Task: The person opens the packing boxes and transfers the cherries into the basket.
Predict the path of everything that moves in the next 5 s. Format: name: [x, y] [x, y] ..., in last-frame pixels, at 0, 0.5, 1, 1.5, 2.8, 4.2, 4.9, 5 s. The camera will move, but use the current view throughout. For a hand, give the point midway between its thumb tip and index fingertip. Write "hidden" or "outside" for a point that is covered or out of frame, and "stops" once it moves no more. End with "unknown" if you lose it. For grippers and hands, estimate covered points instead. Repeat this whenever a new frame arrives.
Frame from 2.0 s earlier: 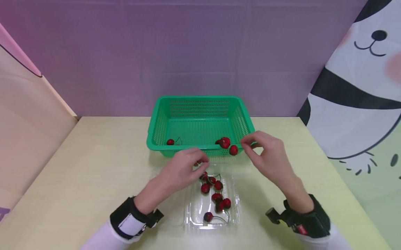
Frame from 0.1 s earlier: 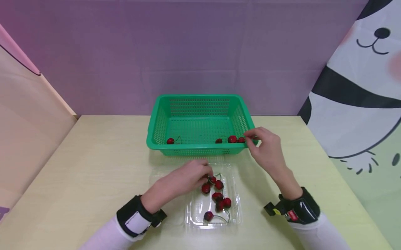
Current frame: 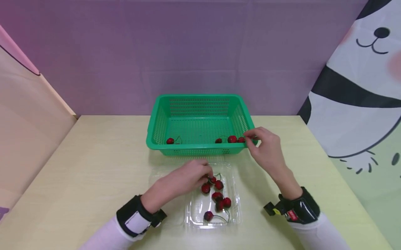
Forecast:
pair of red cherries: [212, 186] [213, 187] [216, 186] [219, 183] [215, 162] [198, 138] [185, 133] [183, 134]
left hand: [210, 181] [213, 181] [215, 182] [216, 180] [208, 160] [188, 139] [177, 134] [176, 134]
right hand: [247, 137] [248, 138] [248, 138] [248, 138] [243, 143] [219, 194] [220, 210] [221, 210]

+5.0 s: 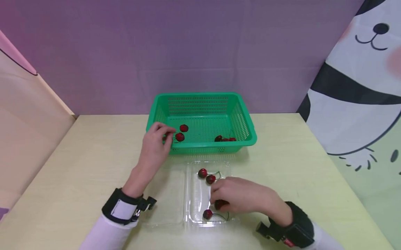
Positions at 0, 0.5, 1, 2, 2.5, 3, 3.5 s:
pair of red cherries: [182, 133] [174, 136] [170, 137] [169, 139] [169, 139] hidden hidden
pair of red cherries: [213, 210] [213, 209] [213, 209] [211, 201] [209, 198] [209, 187] [212, 173]
left hand: [175, 133] [172, 133] [172, 135] [174, 135] [176, 136] [180, 137] [185, 140]
right hand: [220, 209] [220, 209] [219, 209] [217, 200] [215, 195] [216, 186] [221, 172]

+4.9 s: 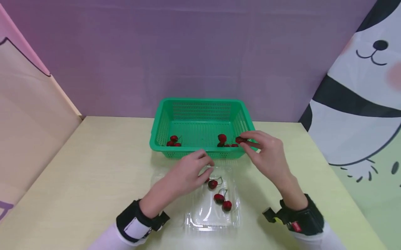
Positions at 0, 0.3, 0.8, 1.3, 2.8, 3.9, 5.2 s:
pair of red cherries: [231, 140] [234, 134] [235, 133] [236, 132] [228, 136] stops
left hand: [214, 169] [216, 178] [219, 186] [220, 191] [218, 202] [211, 193] [212, 187]

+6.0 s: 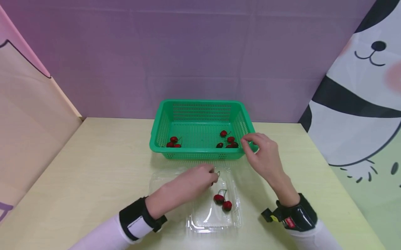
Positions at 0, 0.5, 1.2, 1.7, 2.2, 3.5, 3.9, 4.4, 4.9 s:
pair of red cherries: [209, 179] [207, 176] [203, 175] [203, 172] [201, 167] [189, 145] [186, 143] [178, 140] [175, 141]
left hand: [214, 183] [213, 179] [209, 176] [208, 174] [205, 169] [192, 146] [187, 142] [183, 141] [179, 141]
right hand: [243, 140] [241, 144] [228, 165] [224, 176] [220, 186] [220, 200] stops

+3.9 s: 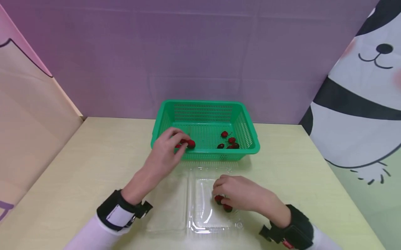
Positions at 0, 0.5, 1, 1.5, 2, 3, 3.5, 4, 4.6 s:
pair of red cherries: [187, 144] [179, 141] [177, 142] [175, 142] hidden hidden hidden hidden hidden
pair of red cherries: [224, 203] [223, 204] [223, 204] [220, 202] [219, 199] [217, 190] [221, 170] [229, 151] [236, 138]
left hand: [189, 143] [184, 141] [180, 142] [179, 143] [178, 143] [178, 144] [178, 146] [176, 147] [172, 148]
right hand: [220, 201] [221, 202] [220, 201] [218, 201] [217, 198] [215, 188] [220, 168] [230, 149] [239, 134]

